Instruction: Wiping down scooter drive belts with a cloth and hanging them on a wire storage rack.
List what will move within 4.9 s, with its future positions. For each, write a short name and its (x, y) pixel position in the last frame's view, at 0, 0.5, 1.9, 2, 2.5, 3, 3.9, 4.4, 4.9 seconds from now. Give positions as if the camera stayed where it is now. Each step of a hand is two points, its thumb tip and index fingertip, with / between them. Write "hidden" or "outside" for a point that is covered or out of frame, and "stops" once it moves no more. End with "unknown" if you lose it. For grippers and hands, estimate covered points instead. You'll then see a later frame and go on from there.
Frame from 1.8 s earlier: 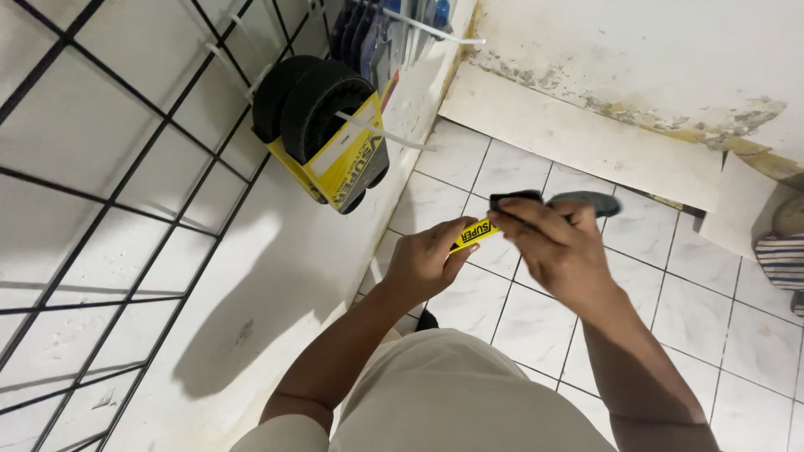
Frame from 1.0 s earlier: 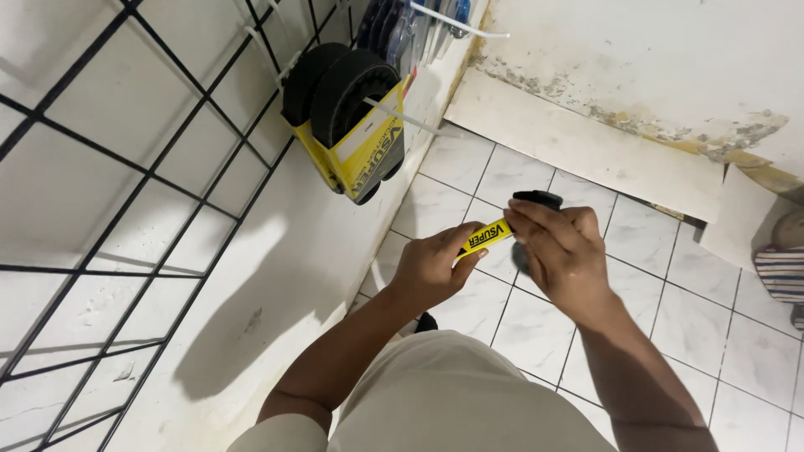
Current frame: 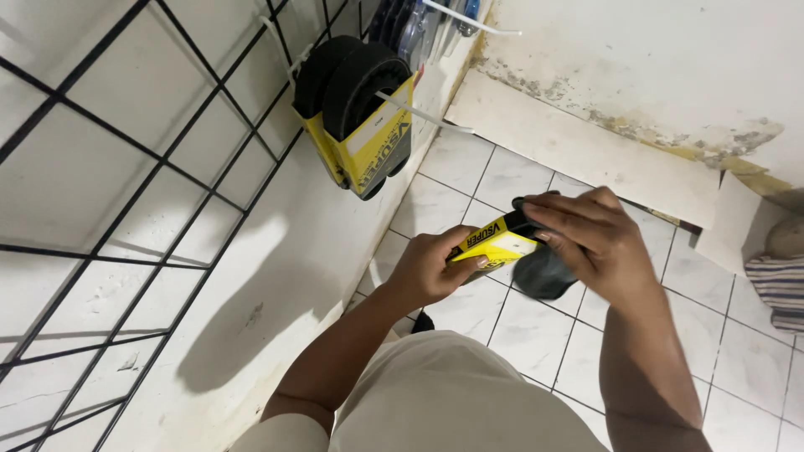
black scooter belt in yellow sleeve: (490, 245) (493, 246) (478, 242) (477, 241) (486, 264) (488, 272) (489, 271) (479, 255) (485, 273)
grey and yellow cloth: (544, 261) (533, 257) (523, 243) (522, 243) (543, 268) (544, 270) (543, 295) (530, 271) (533, 287)
left hand: (480, 262)/(479, 236) (489, 259)/(493, 236) (472, 250)/(474, 237) (471, 247)/(474, 233) (476, 274)/(478, 258) (477, 278)/(484, 263) (484, 276)/(492, 260) (472, 264)/(479, 249) (480, 280)/(488, 263)
right hand: (538, 240)/(530, 209) (528, 220)/(523, 201) (523, 225)/(525, 189) (521, 221)/(525, 187) (567, 234)/(564, 218) (558, 252)/(538, 243) (533, 247)/(503, 237) (533, 237)/(523, 208) (527, 250)/(511, 233)

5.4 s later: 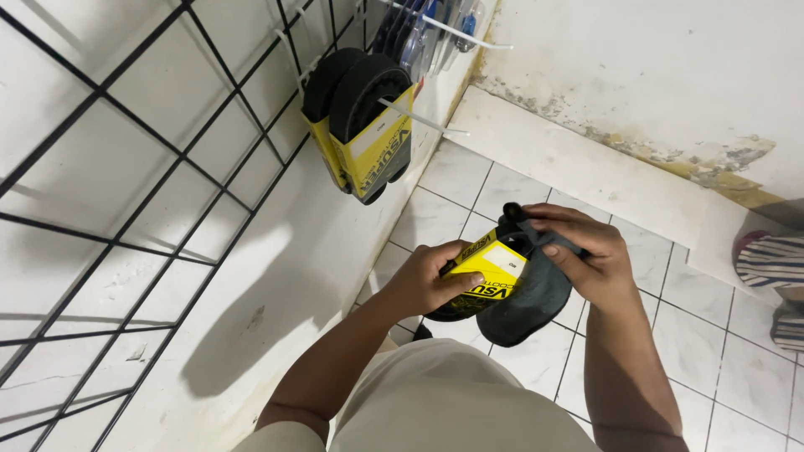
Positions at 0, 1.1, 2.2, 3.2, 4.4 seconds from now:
left hand: (478, 281)/(483, 263) (475, 269)/(481, 254) (476, 269)/(480, 259) (473, 280)/(479, 265) (467, 261)/(469, 252)
right hand: (540, 247)/(531, 229) (537, 244)/(535, 219) (539, 231)/(536, 222) (566, 265)/(556, 251) (553, 240)/(554, 222)

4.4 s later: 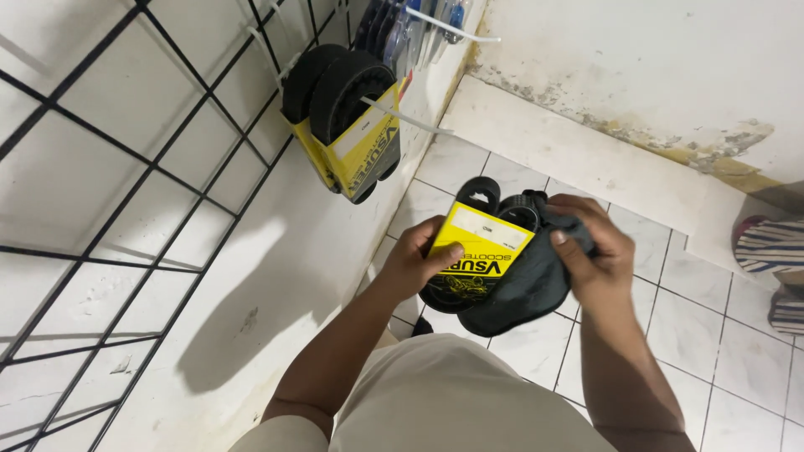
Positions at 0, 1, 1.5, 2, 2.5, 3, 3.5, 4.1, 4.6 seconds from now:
black scooter belt in yellow sleeve: (477, 249) (479, 247) (484, 249) (469, 224) (481, 244) (484, 247) (487, 221) (483, 219) (473, 225)
grey and yellow cloth: (530, 276) (550, 230) (537, 251) (502, 281) (512, 216) (516, 210) (531, 197) (550, 209) (512, 223)
left hand: (462, 255)/(464, 246) (462, 255)/(466, 243) (468, 257)/(472, 241) (458, 235)/(458, 220) (490, 262)/(487, 237) (494, 262)/(489, 246) (485, 234)/(486, 216) (470, 229)/(471, 217) (469, 238)/(467, 224)
right hand: (548, 232)/(549, 214) (559, 211)/(554, 186) (542, 220)/(543, 201) (513, 253)/(512, 234) (504, 232)/(494, 213) (504, 235)/(499, 206) (525, 202)/(517, 181) (576, 200)/(551, 151) (517, 180)/(512, 154)

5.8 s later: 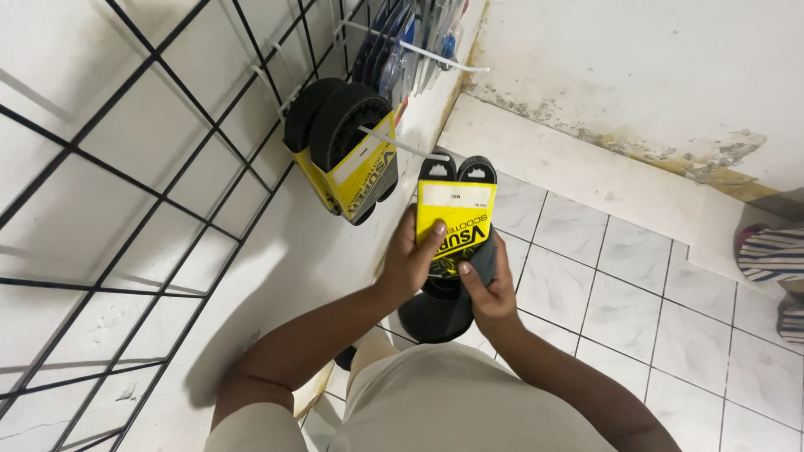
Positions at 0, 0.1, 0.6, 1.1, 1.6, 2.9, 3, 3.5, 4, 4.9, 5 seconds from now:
black scooter belt in yellow sleeve: (456, 223) (457, 224) (479, 222) (465, 234) (467, 224) (457, 249) (458, 249) (459, 241) (472, 249) (479, 278) (480, 279)
grey and yellow cloth: (450, 299) (452, 297) (490, 273) (480, 271) (473, 261) (477, 270) (478, 270) (480, 268) (499, 265) (518, 282) (520, 284)
left hand: (441, 226)/(444, 222) (448, 237)/(445, 226) (490, 270)/(456, 207) (448, 244)/(473, 224) (433, 227)/(464, 221) (436, 244)/(464, 238) (437, 247)/(463, 236) (429, 245)/(454, 230) (429, 254)/(455, 247) (443, 273)/(472, 272) (447, 271)/(478, 270)
right hand: (464, 267)/(479, 228) (471, 263)/(486, 226) (489, 259)/(520, 227) (481, 267)/(480, 213) (464, 282)/(450, 255) (471, 250)/(467, 211) (471, 248)/(468, 209) (472, 258)/(468, 222) (500, 257)/(502, 217) (524, 231)/(529, 207) (529, 229)/(531, 210)

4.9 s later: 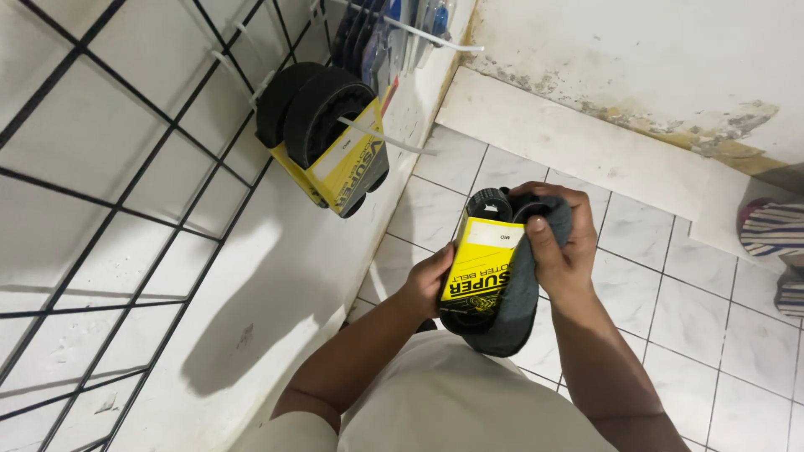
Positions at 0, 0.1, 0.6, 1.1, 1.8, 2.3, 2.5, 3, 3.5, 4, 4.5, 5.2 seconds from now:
black scooter belt in yellow sleeve: (481, 261) (482, 263) (464, 202) (467, 201) (469, 198) (469, 206) (469, 201) (471, 203) (459, 200) (471, 218) (465, 190) (520, 211)
grey and yellow cloth: (524, 274) (527, 276) (489, 244) (486, 239) (477, 222) (475, 247) (477, 258) (482, 273) (489, 275) (515, 226) (511, 239) (511, 257)
left hand: (445, 257)/(474, 255) (448, 255)/(480, 253) (415, 204)/(447, 196) (423, 190)/(465, 185) (424, 200)/(461, 195) (417, 200)/(456, 200) (422, 187)/(470, 185) (423, 203)/(457, 197) (413, 191)/(458, 180) (424, 217)/(456, 211) (420, 164)/(465, 160) (432, 245)/(426, 206)
right hand: (531, 220)/(537, 193) (538, 218)/(539, 197) (467, 278)/(473, 227) (452, 301)/(440, 260) (445, 268)/(436, 224) (454, 295)/(442, 254) (466, 297)/(454, 258) (485, 287)/(477, 246) (497, 292)/(487, 252) (512, 235)/(507, 184) (485, 301)/(479, 256) (585, 218)/(585, 195)

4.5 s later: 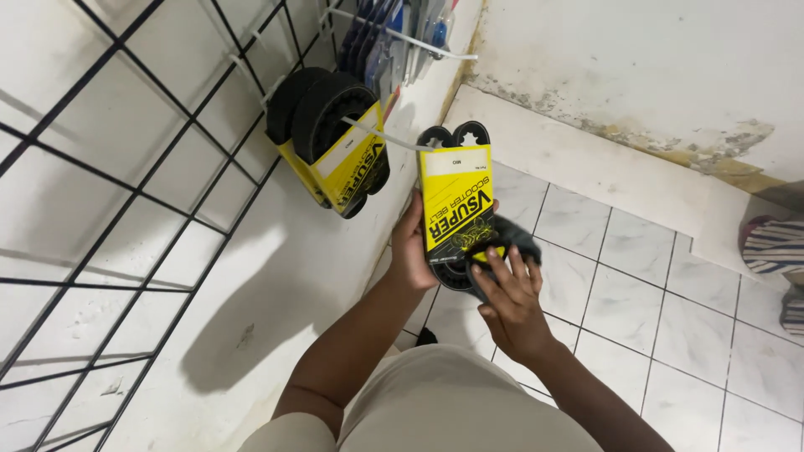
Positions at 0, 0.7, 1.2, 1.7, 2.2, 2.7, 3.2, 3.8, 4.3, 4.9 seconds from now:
black scooter belt in yellow sleeve: (457, 205) (511, 225) (486, 248) (482, 252) (477, 257) (479, 251) (477, 258) (477, 260) (472, 258) (478, 260)
grey and yellow cloth: (502, 251) (504, 269) (491, 294) (501, 296) (505, 296) (504, 294) (504, 292) (503, 292) (505, 272) (510, 274)
left hand: (414, 180)/(458, 177) (429, 260)/(423, 222) (475, 272)/(477, 244) (475, 274)/(472, 257) (474, 276)/(471, 260) (475, 272)/(470, 254) (478, 279)/(472, 263) (480, 282)/(468, 268) (478, 278)/(473, 256) (484, 282)/(480, 255)
right hand: (479, 312)/(473, 268) (573, 230)/(572, 208) (532, 240)/(528, 210) (510, 248)/(519, 222) (514, 257)/(524, 208) (531, 234)/(521, 204) (504, 254)/(523, 199) (507, 251)/(516, 219) (510, 256)/(510, 212) (519, 253)/(515, 236)

